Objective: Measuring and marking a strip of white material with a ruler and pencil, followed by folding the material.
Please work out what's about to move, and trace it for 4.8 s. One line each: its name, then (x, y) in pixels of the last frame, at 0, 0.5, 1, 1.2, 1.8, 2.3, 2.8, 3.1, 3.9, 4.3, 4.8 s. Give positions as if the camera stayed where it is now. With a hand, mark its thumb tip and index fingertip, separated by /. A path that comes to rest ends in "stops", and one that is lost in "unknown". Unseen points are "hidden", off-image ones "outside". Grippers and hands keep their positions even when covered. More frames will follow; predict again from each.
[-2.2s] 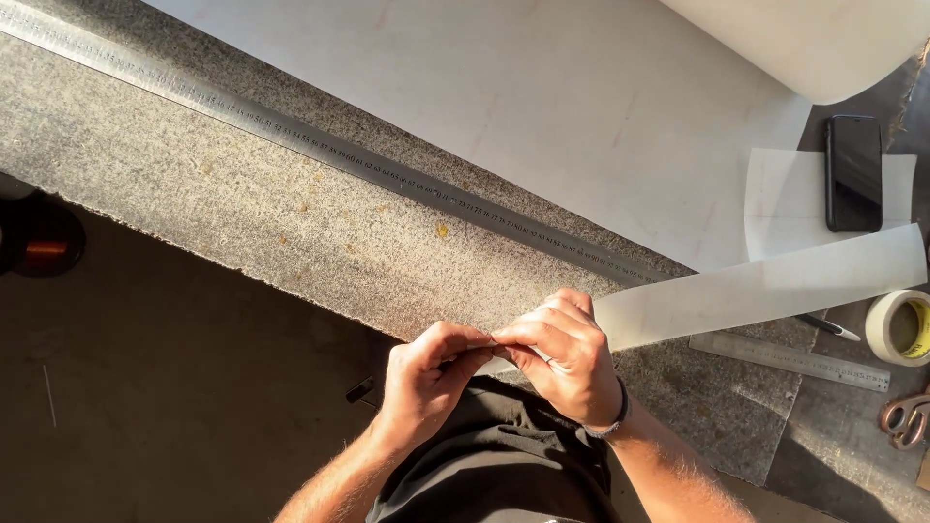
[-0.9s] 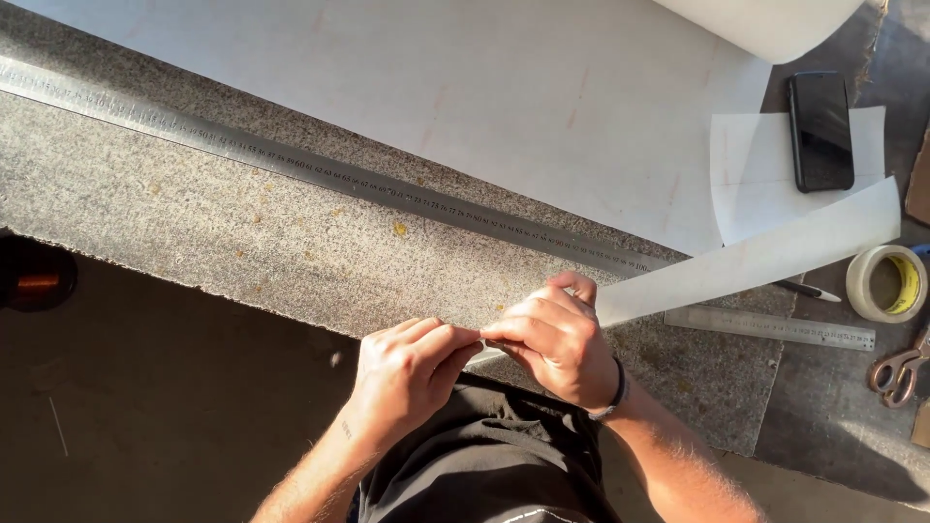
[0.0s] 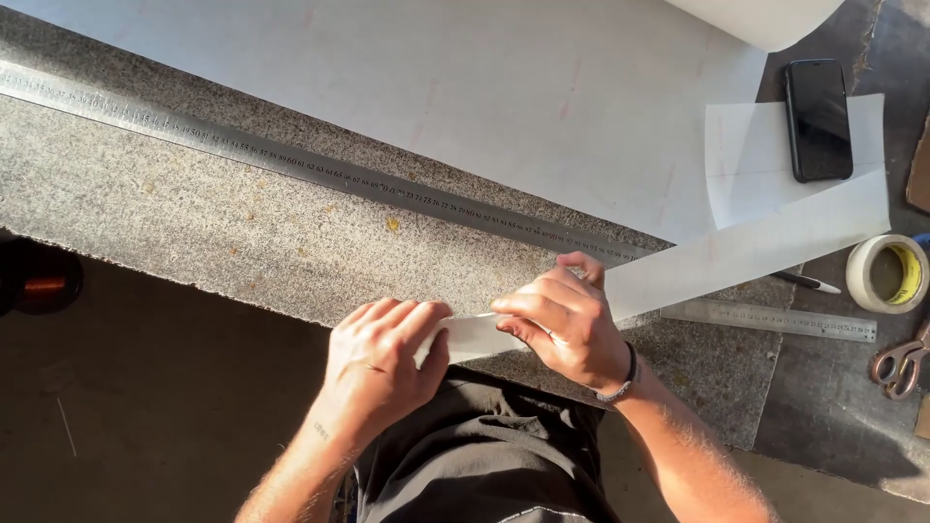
long white paper strip: (647, 282) (653, 278) (650, 284) (639, 285) (647, 292) (635, 292) (610, 308) (578, 320) (573, 320) (570, 325) (556, 339)
left hand: (450, 327)/(447, 323) (479, 334)/(481, 327) (457, 323)/(452, 318) (489, 325)/(488, 321) (484, 332)/(480, 333) (495, 316)/(494, 315) (480, 314)/(483, 317) (474, 311)/(474, 301) (515, 313)/(508, 313) (524, 329)/(518, 333) (520, 320)/(513, 321)
right hand: (499, 318)/(496, 307) (494, 323)/(507, 315) (510, 318)/(514, 295) (505, 323)/(508, 309) (511, 330)/(550, 335) (511, 319)/(514, 309) (510, 320)/(542, 318) (521, 313)/(525, 299) (527, 320)/(530, 311) (540, 334)/(552, 328) (547, 331)/(557, 315)

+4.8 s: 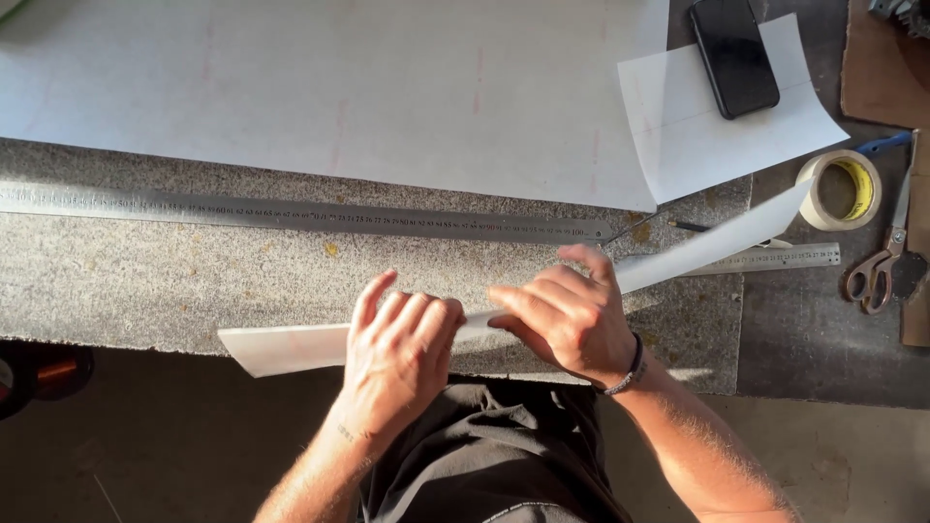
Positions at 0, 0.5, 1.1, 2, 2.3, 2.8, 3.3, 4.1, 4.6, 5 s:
long white paper strip: (501, 325) (517, 311) (512, 310) (499, 303) (484, 296) (470, 305) (436, 286) (431, 294) (398, 300) (371, 296)
left hand: (462, 314)/(457, 316) (499, 299)/(490, 302) (499, 300)/(491, 302) (490, 306)/(495, 309) (483, 291)/(481, 297) (512, 291)/(502, 299) (486, 307)/(511, 305) (524, 299)/(528, 301) (520, 302)/(517, 308) (508, 292)/(518, 283)
right hand: (490, 319)/(500, 301) (508, 304)/(519, 305) (515, 303)/(543, 304) (519, 297)/(538, 300) (513, 300)/(542, 293) (530, 296)/(535, 296) (535, 301)/(553, 302) (551, 300)/(559, 301) (544, 307)/(577, 303) (555, 294)/(558, 292)

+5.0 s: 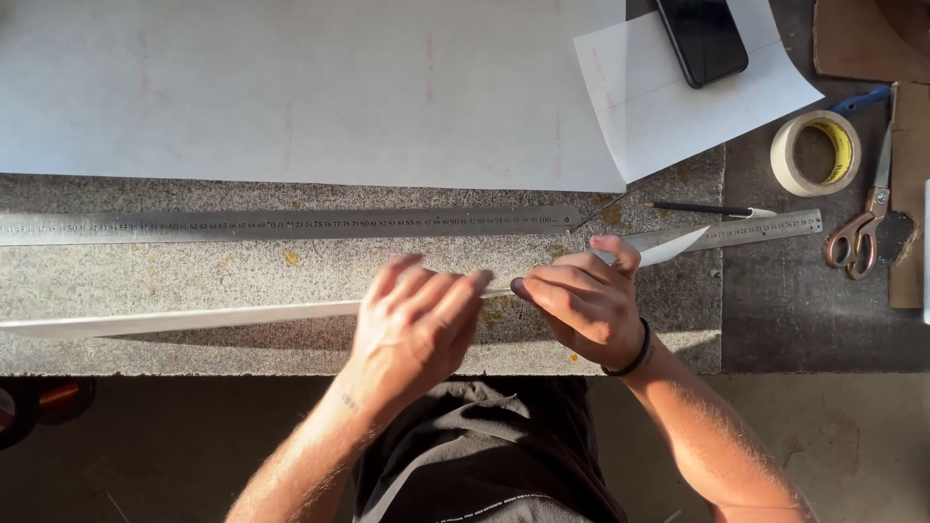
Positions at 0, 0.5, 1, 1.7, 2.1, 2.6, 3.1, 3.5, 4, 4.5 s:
long white paper strip: (327, 309) (343, 317) (303, 296) (286, 306) (274, 308) (247, 350) (232, 350) (216, 328) (196, 218) (241, 162)
left hand: (470, 294)/(478, 284) (493, 297)/(488, 301) (453, 295)/(454, 292) (485, 311)/(480, 318) (486, 316)/(488, 318) (505, 334)/(509, 332) (498, 345)/(498, 348) (473, 324)/(471, 325) (511, 283)/(511, 293) (539, 227)/(551, 250)
right hand: (519, 291)/(522, 289) (515, 290)/(527, 291) (530, 292)/(529, 284) (505, 305)/(518, 315) (507, 320)/(551, 314) (531, 341)/(532, 335) (525, 340)/(543, 341) (526, 318)/(532, 312) (554, 286)/(541, 285) (578, 252)/(610, 267)

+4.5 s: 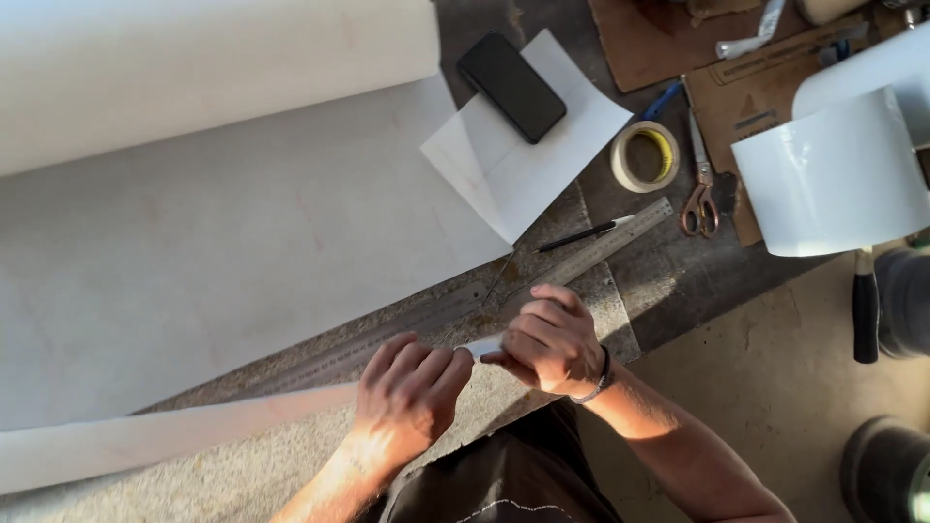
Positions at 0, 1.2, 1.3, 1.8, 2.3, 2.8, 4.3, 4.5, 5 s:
long white paper strip: (182, 431) (363, 365) (363, 357) (414, 373) (458, 378) (454, 387) (438, 396) (442, 394) (449, 397)
left hand: (442, 352)/(460, 360) (613, 299)/(624, 302) (610, 291)/(619, 295) (609, 330)/(625, 315) (635, 333)/(622, 329) (634, 328)/(618, 320) (630, 322)/(615, 317) (623, 309)/(612, 312) (650, 335)/(628, 329)
right hand: (481, 352)/(511, 346) (638, 301)/(648, 292) (631, 299)/(635, 283) (653, 312)/(673, 299) (689, 353)/(688, 340) (655, 324)/(664, 318) (649, 308)/(659, 299) (656, 303)/(666, 293) (582, 181)/(587, 180)

